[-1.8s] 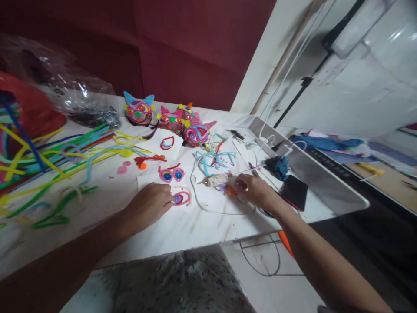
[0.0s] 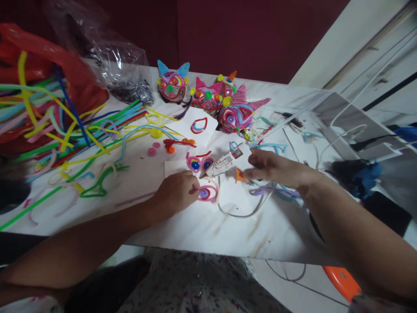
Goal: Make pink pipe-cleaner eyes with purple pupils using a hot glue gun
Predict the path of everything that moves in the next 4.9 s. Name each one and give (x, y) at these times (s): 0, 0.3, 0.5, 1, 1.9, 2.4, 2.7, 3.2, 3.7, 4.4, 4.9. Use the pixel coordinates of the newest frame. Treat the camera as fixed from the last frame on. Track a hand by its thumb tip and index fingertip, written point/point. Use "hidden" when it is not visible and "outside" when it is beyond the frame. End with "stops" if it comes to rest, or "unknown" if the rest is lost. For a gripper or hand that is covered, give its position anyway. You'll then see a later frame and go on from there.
white hot glue gun: (233, 160) (231, 161) (230, 162) (229, 158) (242, 180) (241, 185) (241, 187) (240, 189) stops

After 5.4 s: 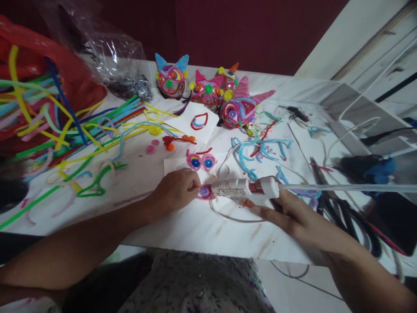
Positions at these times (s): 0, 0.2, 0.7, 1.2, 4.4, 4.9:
white hot glue gun: (246, 189) (249, 188) (255, 185) (259, 184) (267, 173) (265, 172)
right hand: (253, 206)/(255, 205) (254, 204)/(249, 195) (258, 201)/(261, 199) (261, 206)/(294, 211) (269, 199)/(279, 196) (268, 197)/(275, 186)

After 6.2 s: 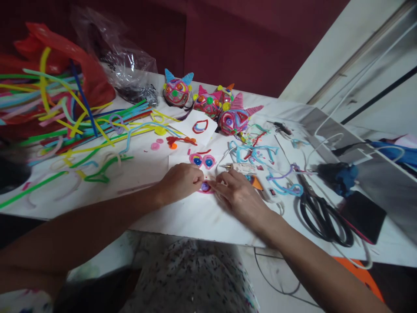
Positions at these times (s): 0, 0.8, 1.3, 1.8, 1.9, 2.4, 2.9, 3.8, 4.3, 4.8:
white hot glue gun: (250, 177) (250, 177) (250, 177) (250, 177) (250, 177) (250, 177) (250, 177) (250, 177) (255, 173) (259, 174)
left hand: (195, 180)/(197, 187) (197, 184)/(190, 190) (198, 184)/(190, 189) (199, 187)/(190, 191) (200, 188)/(191, 191) (198, 187)/(191, 193) (198, 186)/(192, 190) stops
right hand: (216, 190)/(208, 186) (211, 185)/(208, 187) (214, 186)/(207, 189) (216, 186)/(206, 190) (217, 187)/(205, 189) (216, 187)/(206, 189) (215, 187)/(207, 189) (221, 185)/(221, 187) (269, 172)/(267, 175) (249, 203)/(245, 198)

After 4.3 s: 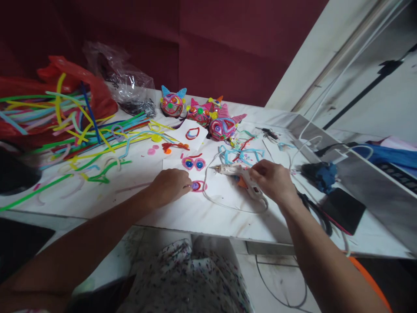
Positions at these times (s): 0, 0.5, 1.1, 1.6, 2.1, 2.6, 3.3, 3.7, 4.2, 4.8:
short pale pipe cleaner piece: hidden hidden hidden hidden hidden hidden hidden (270, 164) (240, 189) (234, 193)
pink pipe-cleaner eyes with purple pupils: (197, 186) (205, 185) (208, 181) (212, 181) (209, 183) (205, 186) (208, 191) stops
right hand: (251, 171)/(251, 174) (232, 198)/(230, 194) (238, 196)/(233, 195) (248, 203)/(240, 197) (266, 184)/(257, 184) (263, 183)/(255, 183) (257, 180)/(249, 177) (271, 163)/(267, 164) (247, 191)/(246, 191) (243, 196)/(237, 198)

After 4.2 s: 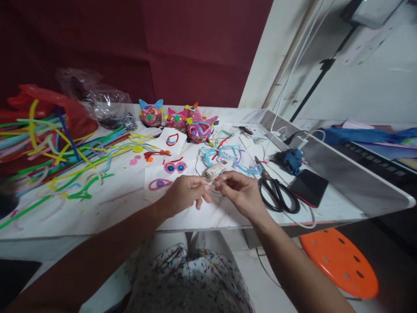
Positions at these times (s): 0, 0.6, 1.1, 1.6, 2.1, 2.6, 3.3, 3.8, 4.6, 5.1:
short pale pipe cleaner piece: (211, 183) (208, 189) (205, 193) (205, 193) (205, 198) (203, 198) (203, 203) (206, 202) (210, 195) (211, 196)
left hand: (210, 187)/(210, 195) (203, 193)/(204, 200) (206, 201)/(202, 204) (210, 204)/(204, 210) (204, 208)/(201, 216) (201, 207)/(196, 216) (200, 203)/(196, 214) (204, 206)/(197, 210) (205, 199)/(202, 203) (205, 195)/(207, 198)
right hand: (214, 184)/(215, 184) (215, 189)/(212, 192) (206, 194)/(208, 197) (205, 191)/(208, 196) (202, 200)/(210, 203) (208, 202)/(208, 198) (210, 201)/(211, 204) (211, 197)/(213, 203) (216, 192)/(219, 201) (217, 190)/(220, 201)

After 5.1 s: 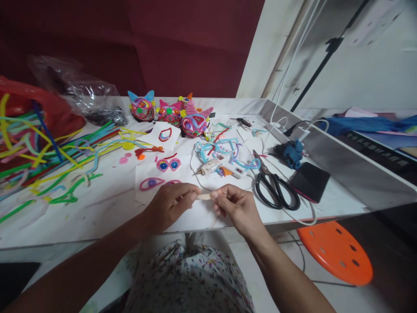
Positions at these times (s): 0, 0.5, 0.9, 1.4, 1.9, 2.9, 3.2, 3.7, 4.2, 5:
black-handled scissors: (271, 183) (271, 183) (265, 177) (277, 176) (264, 187) (216, 229) (212, 226) (222, 223) (247, 196) (254, 174)
short pale pipe cleaner piece: (204, 197) (200, 184) (191, 165) (187, 164) (191, 171) (189, 175) (192, 185) (192, 190) (191, 175) (192, 178)
left hand: (197, 196)/(200, 199) (191, 184)/(190, 194) (189, 167)/(185, 173) (181, 167)/(181, 172) (188, 173)/(182, 182) (187, 179)/(181, 189) (189, 187)/(185, 196) (189, 191)/(185, 199) (187, 178)/(184, 184) (187, 182)/(186, 183)
right hand: (209, 191)/(214, 201) (229, 173)/(225, 173) (265, 185)/(266, 178) (278, 184)/(284, 174) unknown

